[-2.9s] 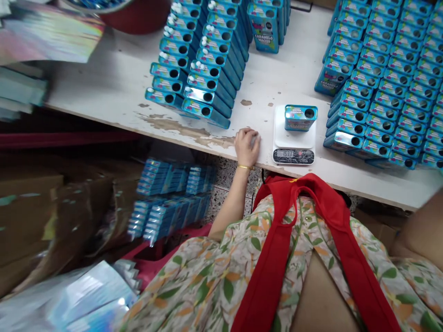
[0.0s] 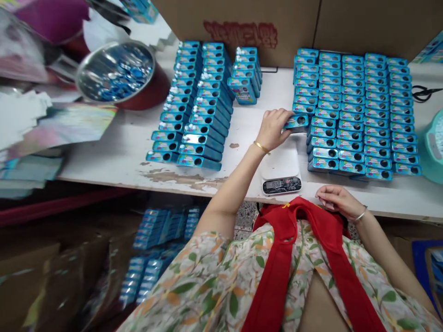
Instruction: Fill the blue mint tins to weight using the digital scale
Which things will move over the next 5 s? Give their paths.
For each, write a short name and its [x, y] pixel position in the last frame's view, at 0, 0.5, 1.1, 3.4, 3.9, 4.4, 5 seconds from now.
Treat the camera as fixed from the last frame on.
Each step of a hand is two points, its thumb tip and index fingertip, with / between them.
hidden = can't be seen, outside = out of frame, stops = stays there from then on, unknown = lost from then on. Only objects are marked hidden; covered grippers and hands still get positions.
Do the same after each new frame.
blue mint tin: [242, 90] [241, 88] [280, 156] [277, 153] stops
handful of white mints: [327, 203] [330, 196] [321, 196] hidden hidden [342, 131] hidden
left hand: [294, 132]/[295, 118] [255, 93]/[250, 85] [281, 152]/[283, 146] [247, 173]/[246, 170] stops
right hand: [317, 195]/[317, 199] [331, 192]/[326, 190] [318, 190]/[315, 191] unknown

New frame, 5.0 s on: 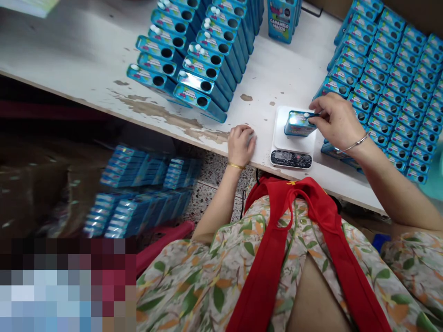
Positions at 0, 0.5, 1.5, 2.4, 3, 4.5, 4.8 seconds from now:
handful of white mints: hidden hidden [306, 162] [316, 156] [315, 176] [324, 176] [325, 176]
left hand: [256, 136]/[254, 133] [255, 136]/[254, 132] [300, 137]/[294, 107] [296, 135]/[292, 121] [313, 175]/[316, 172] [284, 108]/[280, 106] [286, 114]/[284, 107]
right hand: [308, 117]/[307, 113] [317, 119]/[316, 105] [316, 144]/[305, 153] [317, 153]/[317, 147] [317, 164]/[312, 162] [327, 166]/[324, 166] [327, 166]/[324, 165]

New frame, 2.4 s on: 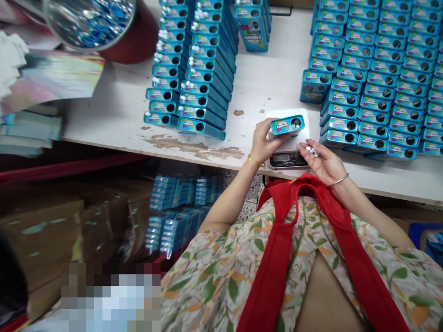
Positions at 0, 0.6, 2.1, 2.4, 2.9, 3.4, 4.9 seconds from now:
blue mint tin: [287, 126] [285, 124] [285, 124] [285, 124] [292, 109] [312, 97] [311, 97]
handful of white mints: [311, 150] [316, 170] [328, 169] [329, 168] [328, 169] [325, 170] hidden
left hand: [288, 134]/[281, 121] [313, 170]/[317, 166] [262, 112]/[262, 110] [266, 117]/[265, 110] [297, 117]/[296, 99] [312, 104]/[317, 87] [236, 112]/[234, 108]
right hand: [312, 147]/[310, 140] [316, 158]/[309, 156] [329, 157]/[326, 158] [329, 157]/[326, 157] [328, 158]/[324, 159] [326, 159]/[318, 158] [299, 164]/[302, 166]

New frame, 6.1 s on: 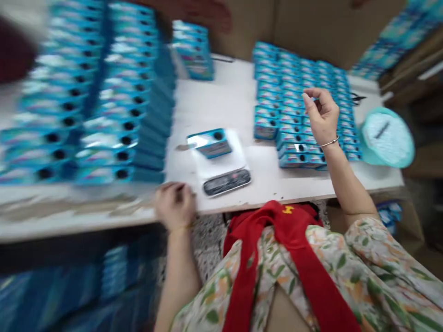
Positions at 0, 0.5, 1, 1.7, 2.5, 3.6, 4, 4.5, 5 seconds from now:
handful of white mints: hidden hidden hidden [237, 110] [239, 116] [229, 114] [267, 173] [253, 157] [259, 167]
left hand: [193, 186]/[191, 185] [193, 194]/[197, 182] [195, 189]/[197, 172] [194, 180]/[194, 180] [193, 179]/[194, 180] [191, 180]/[192, 180] [192, 180]/[192, 181] [192, 180]/[193, 181] [205, 168]/[184, 155]
right hand: [286, 98]/[283, 96] [373, 150]/[377, 148] unknown

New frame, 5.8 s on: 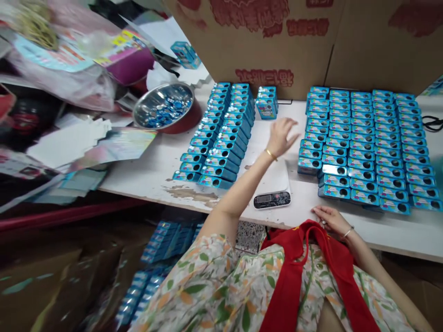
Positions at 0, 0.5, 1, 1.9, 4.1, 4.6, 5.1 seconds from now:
blue mint tin: [266, 109] [266, 116] [267, 170] stops
handful of white mints: [323, 222] [321, 213] [316, 215] [280, 158] hidden [304, 153] hidden
left hand: [298, 137]/[297, 125] [269, 120]/[271, 118] [274, 173]/[275, 161] [250, 193]/[248, 187] [274, 175]/[267, 160] [248, 195]/[242, 191] [247, 196]/[243, 192]
right hand: [313, 209]/[312, 213] [314, 212]/[312, 210] [311, 218]/[311, 211] [273, 166]/[272, 166] unknown

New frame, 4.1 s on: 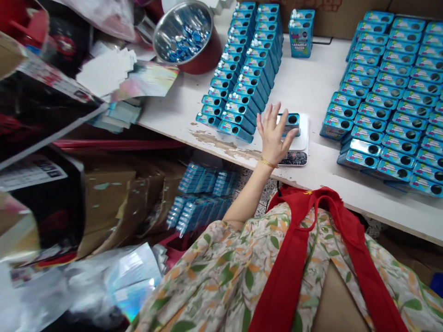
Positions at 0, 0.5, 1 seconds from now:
left hand: [295, 130]/[290, 112] [264, 151]/[258, 146] [263, 151]/[259, 147]

